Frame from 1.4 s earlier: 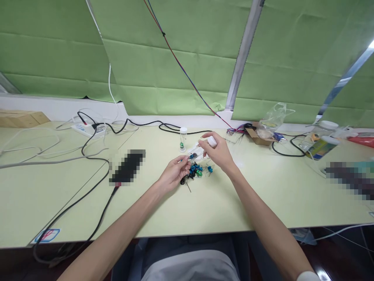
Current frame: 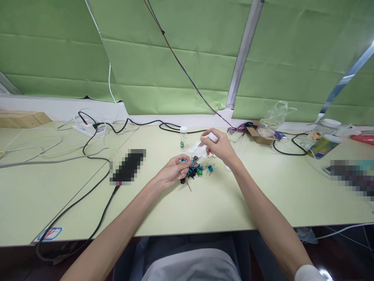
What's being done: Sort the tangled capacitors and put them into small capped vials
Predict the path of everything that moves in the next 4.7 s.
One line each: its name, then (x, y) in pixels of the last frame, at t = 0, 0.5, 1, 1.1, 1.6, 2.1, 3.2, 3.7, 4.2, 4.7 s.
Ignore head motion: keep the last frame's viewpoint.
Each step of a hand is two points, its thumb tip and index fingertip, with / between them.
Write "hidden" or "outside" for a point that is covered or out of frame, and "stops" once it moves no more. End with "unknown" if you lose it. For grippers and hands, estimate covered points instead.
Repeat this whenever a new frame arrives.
clear plastic vial with white cap: (205, 144) (211, 142) (208, 151) (208, 153) hidden hidden hidden hidden hidden hidden
teal capacitor with wire leads: (195, 159) (191, 156) (185, 154) (186, 154) (191, 157) (192, 159) (200, 155) (199, 156) (198, 158) (196, 158)
left hand: (196, 162)/(191, 163) (191, 159)/(191, 156) (184, 157)/(185, 155) (186, 157)/(186, 155) (192, 158)/(189, 158) (194, 160)/(190, 160) (189, 155)/(188, 153) (190, 155)/(189, 154) (190, 156)/(189, 154) (189, 153)/(186, 150)
right hand: (201, 138)/(203, 138) (209, 131)/(212, 134) (207, 150)/(210, 147) (207, 153)/(209, 149) (207, 159)/(205, 152) (198, 154)/(195, 153) (202, 150)/(200, 155) (200, 152)/(200, 157) (199, 153)/(199, 158) (197, 153)/(198, 158)

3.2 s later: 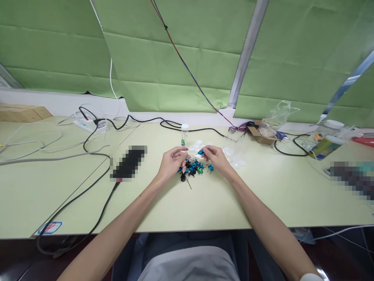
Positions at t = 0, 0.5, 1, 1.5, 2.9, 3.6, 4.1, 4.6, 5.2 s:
teal capacitor with wire leads: (200, 153) (200, 154) (199, 156) (197, 155) (194, 158) (194, 159) (191, 157) (189, 155) (188, 155)
left hand: (190, 153)/(189, 151) (191, 153)/(190, 152) (191, 153)/(189, 152) (190, 151)/(187, 148) (189, 152)/(189, 155) (194, 157)/(195, 155) (191, 153)/(191, 153) stops
right hand: (203, 148)/(201, 153) (201, 150)/(201, 155) (200, 151)/(200, 156) (198, 151)/(198, 156) (195, 155)/(194, 157) (192, 152)/(192, 158) (196, 154)/(196, 164) (197, 171)/(196, 172) (201, 171)/(199, 175)

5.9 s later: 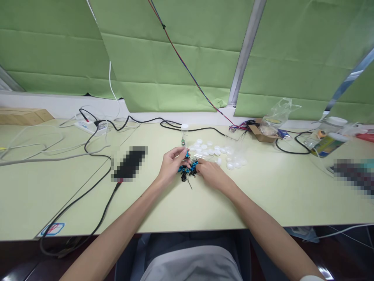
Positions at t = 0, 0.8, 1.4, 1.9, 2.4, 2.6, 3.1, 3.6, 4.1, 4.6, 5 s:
teal capacitor with wire leads: (188, 155) (187, 155) (191, 157) (190, 157) (190, 159) (191, 159) (190, 161) stops
left hand: (189, 150)/(190, 151) (189, 150)/(191, 153) (192, 153)/(195, 152) (192, 153)/(196, 153) (193, 153)/(194, 154) (193, 154)/(194, 157) (193, 154)/(193, 160) stops
right hand: (202, 170)/(200, 175) (204, 167)/(202, 170) (197, 157)/(198, 156) (197, 158)/(198, 157) (194, 160)/(195, 160) (195, 161)/(195, 161) (195, 163)/(194, 165) (197, 164)/(195, 168) (198, 164)/(196, 170) (192, 165)/(194, 166) (190, 164)/(195, 165)

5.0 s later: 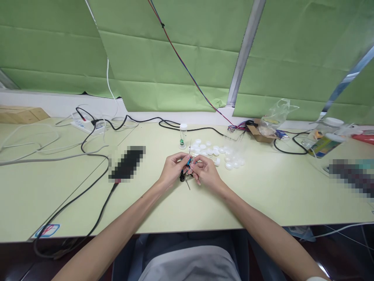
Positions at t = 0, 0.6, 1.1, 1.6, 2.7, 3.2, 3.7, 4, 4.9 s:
clear plastic vial with white cap: hidden hidden hidden (208, 152) (199, 156) (200, 156) stops
teal capacitor with wire leads: (189, 162) (189, 162) (182, 156) (185, 156) (184, 151) (190, 153) (193, 153) (193, 154) (195, 153)
left hand: (193, 156)/(193, 161) (194, 156)/(193, 160) (184, 148)/(184, 153) (188, 149)/(187, 153) (183, 146)/(182, 149) (187, 151)/(188, 153) (188, 150)/(190, 153) (184, 146)/(189, 153) (184, 146)/(186, 155)
right hand: (189, 164)/(194, 165) (190, 164)/(194, 165) (193, 165)/(194, 168) (208, 154)/(203, 152) (195, 159)/(192, 151) (196, 158)/(192, 149) (199, 157)/(194, 149) stops

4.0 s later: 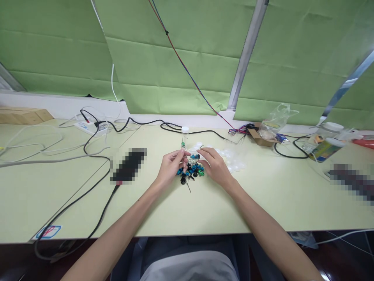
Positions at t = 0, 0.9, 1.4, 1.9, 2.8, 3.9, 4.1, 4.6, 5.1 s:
teal capacitor with wire leads: (195, 157) (197, 155) (200, 156) (200, 157) (199, 159) (201, 166) (202, 166) hidden hidden
left hand: (186, 149)/(190, 156) (186, 149)/(188, 158) (190, 152)/(186, 158) (191, 155)/(186, 157) (192, 155)/(185, 158) (190, 156)/(185, 144) (190, 156)/(185, 145) (191, 155)/(188, 151) (191, 157)/(191, 155)
right hand: (201, 159)/(195, 151) (202, 158)/(196, 152) (202, 159)/(196, 152) (202, 159)/(195, 152) (199, 162)/(192, 155) (193, 161)/(195, 154) stops

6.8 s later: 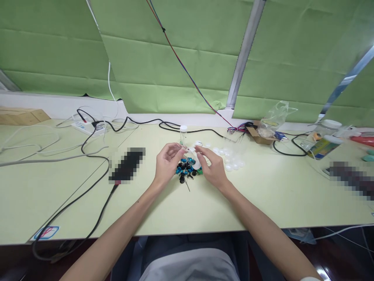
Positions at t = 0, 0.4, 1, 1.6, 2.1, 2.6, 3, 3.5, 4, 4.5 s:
clear plastic vial with white cap: (192, 158) (193, 167) (195, 169) (193, 169) (192, 170) (192, 170) (191, 169) (192, 168) (197, 169) (197, 169)
left hand: (186, 150)/(183, 148) (197, 162)/(194, 157) (199, 166)/(197, 159) (197, 165)/(195, 158) (195, 162)/(194, 157) (195, 161)/(194, 156) (195, 161)/(194, 156) (195, 161)/(192, 156) (200, 167)/(198, 161) (201, 167)/(199, 162)
right hand: (199, 155)/(194, 148) (210, 147)/(213, 135) (197, 150)/(196, 147) (198, 155)/(192, 155) (194, 160)/(189, 160) (193, 158)/(187, 158) (196, 155)/(191, 154) (201, 154)/(199, 149) (198, 157)/(196, 154) (198, 155)/(195, 151)

